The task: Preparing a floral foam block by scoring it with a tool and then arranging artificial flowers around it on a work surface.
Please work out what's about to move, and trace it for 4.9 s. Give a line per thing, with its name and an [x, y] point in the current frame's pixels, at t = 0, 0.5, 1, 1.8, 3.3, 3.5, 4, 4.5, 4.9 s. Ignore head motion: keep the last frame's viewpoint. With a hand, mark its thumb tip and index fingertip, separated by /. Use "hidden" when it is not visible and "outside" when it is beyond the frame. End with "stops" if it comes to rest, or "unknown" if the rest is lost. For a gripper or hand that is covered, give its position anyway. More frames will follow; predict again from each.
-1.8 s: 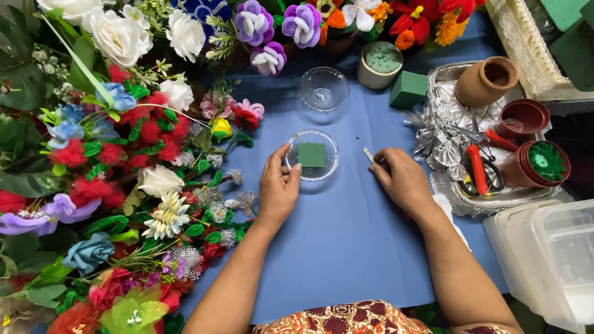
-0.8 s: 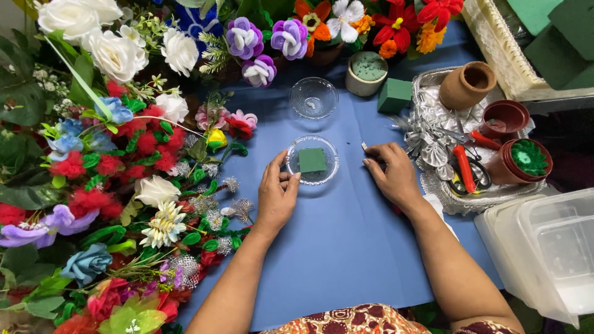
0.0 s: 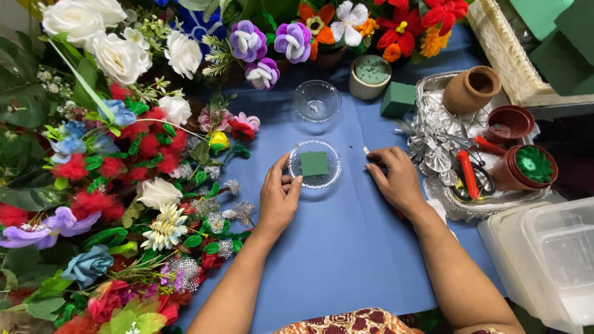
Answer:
left hand: [297, 178]/[285, 155] [296, 178]/[286, 155] [297, 178]/[284, 154] [297, 179]/[285, 155] [309, 184]/[297, 157] [310, 184]/[299, 158] [310, 183]/[300, 158] [304, 179]/[292, 155] [261, 161]/[237, 141]

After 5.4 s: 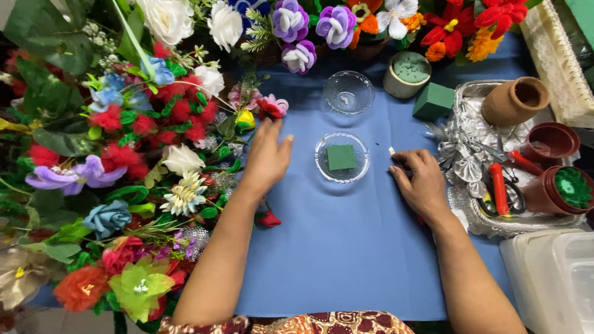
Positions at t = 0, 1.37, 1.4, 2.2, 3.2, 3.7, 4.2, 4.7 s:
pink flower sprig with fern leaves: [244, 96] [287, 76] [289, 79] [288, 100] [305, 69] [251, 92] stops
pink and red pipe-cleaner flower: [272, 107] [272, 107] [272, 107] [272, 107] [272, 107] [272, 107] [272, 107] [285, 118]
left hand: [290, 138]/[279, 121] [276, 106]/[273, 102] [278, 107]/[276, 102] [263, 105]/[271, 95] [279, 82]/[282, 78] [237, 103]/[238, 104] [242, 99]/[239, 88] [273, 136]/[268, 129]

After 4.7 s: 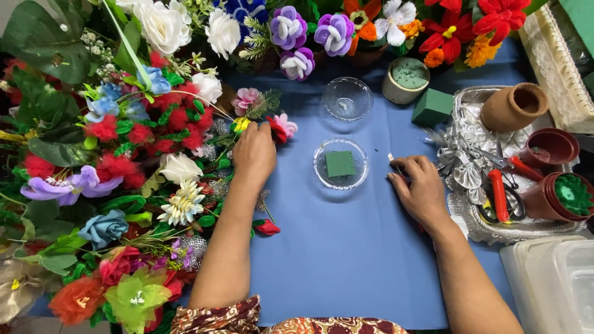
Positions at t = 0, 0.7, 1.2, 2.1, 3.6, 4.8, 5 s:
pink and red pipe-cleaner flower: [282, 128] [269, 101] [271, 110] [296, 117] [299, 119] [355, 128] [345, 159]
left hand: [271, 142]/[266, 135] [278, 123]/[275, 110] [278, 118]/[277, 104] [311, 134]/[284, 124] [297, 115]/[288, 124] [330, 152]/[333, 124] [316, 159]/[325, 145]

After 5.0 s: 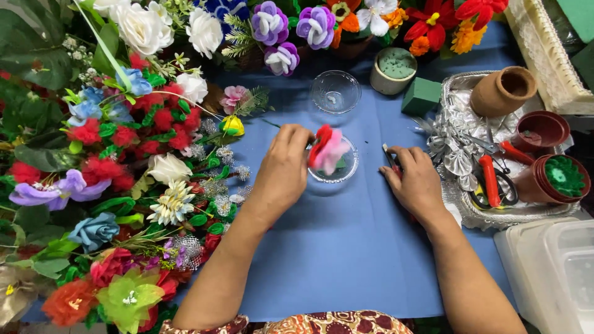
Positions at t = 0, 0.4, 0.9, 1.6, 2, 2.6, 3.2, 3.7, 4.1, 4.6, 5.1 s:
pink and red pipe-cleaner flower: [328, 150] [289, 175] [285, 165] stops
bunch of red, blue and purple flowers: [110, 134] [110, 134] [110, 134] [110, 134] [110, 134] [108, 124] [113, 121] [106, 121] [112, 82] [99, 93] [87, 113]
blue fabric rose: [94, 232] [94, 232] [94, 232] [94, 232] [94, 232] [94, 232] [94, 232] [94, 232] [94, 232] [94, 232] [76, 222]
left hand: [303, 153]/[311, 138] [266, 165]/[277, 166] [264, 157]/[266, 147] [273, 193]/[270, 176] [272, 267]/[273, 237] [116, 151]/[37, 93] [82, 136]/[60, 94] [97, 176]/[25, 142] [81, 105]/[17, 82] [77, 125]/[17, 89] [72, 212]/[54, 229]

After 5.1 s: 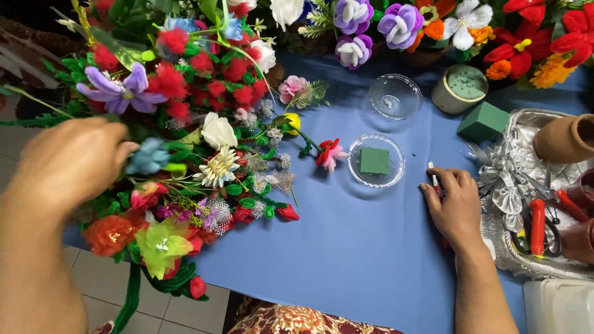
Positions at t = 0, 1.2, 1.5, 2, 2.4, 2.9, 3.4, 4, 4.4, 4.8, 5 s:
bunch with cream dahlia and silver mesh flowers: [218, 169] [218, 169] [223, 166] [212, 80] [196, 36] [215, 82] [216, 124] [216, 124] [216, 124] [216, 124] [221, 116]
red fabric rose: [148, 195] hidden hidden hidden hidden hidden hidden [123, 151] [127, 142] [124, 150] [124, 150]
left hand: [130, 149]/[110, 161] [203, 165]/[186, 147] [196, 182]/[203, 151] [182, 111]/[174, 114] [167, 74]/[154, 75] [185, 111]/[186, 103] [175, 164]/[170, 118] [143, 233]/[155, 170] [155, 220]/[164, 164] [208, 184]/[213, 166] [208, 174]/[221, 152]

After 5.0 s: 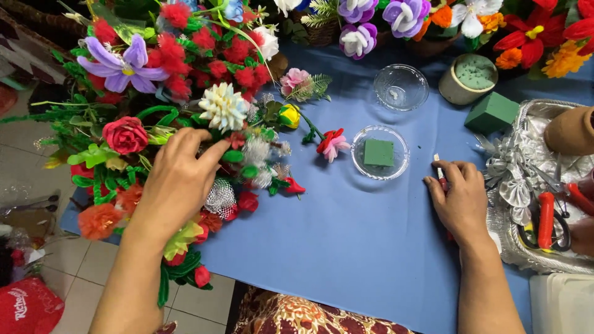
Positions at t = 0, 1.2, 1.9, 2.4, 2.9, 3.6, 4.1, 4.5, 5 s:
bunch with cream dahlia and silver mesh flowers: [224, 107] [228, 96] [225, 103] [235, 112] [228, 140] [243, 129] [228, 161] [229, 168] [239, 159]
left hand: [210, 164]/[223, 142] [217, 148]/[213, 110] [167, 166]/[199, 142] [215, 141]/[202, 119] [202, 151]/[200, 123] [203, 126]/[193, 102] [202, 162]/[200, 141] [203, 142]/[201, 144] [217, 146]/[216, 125]

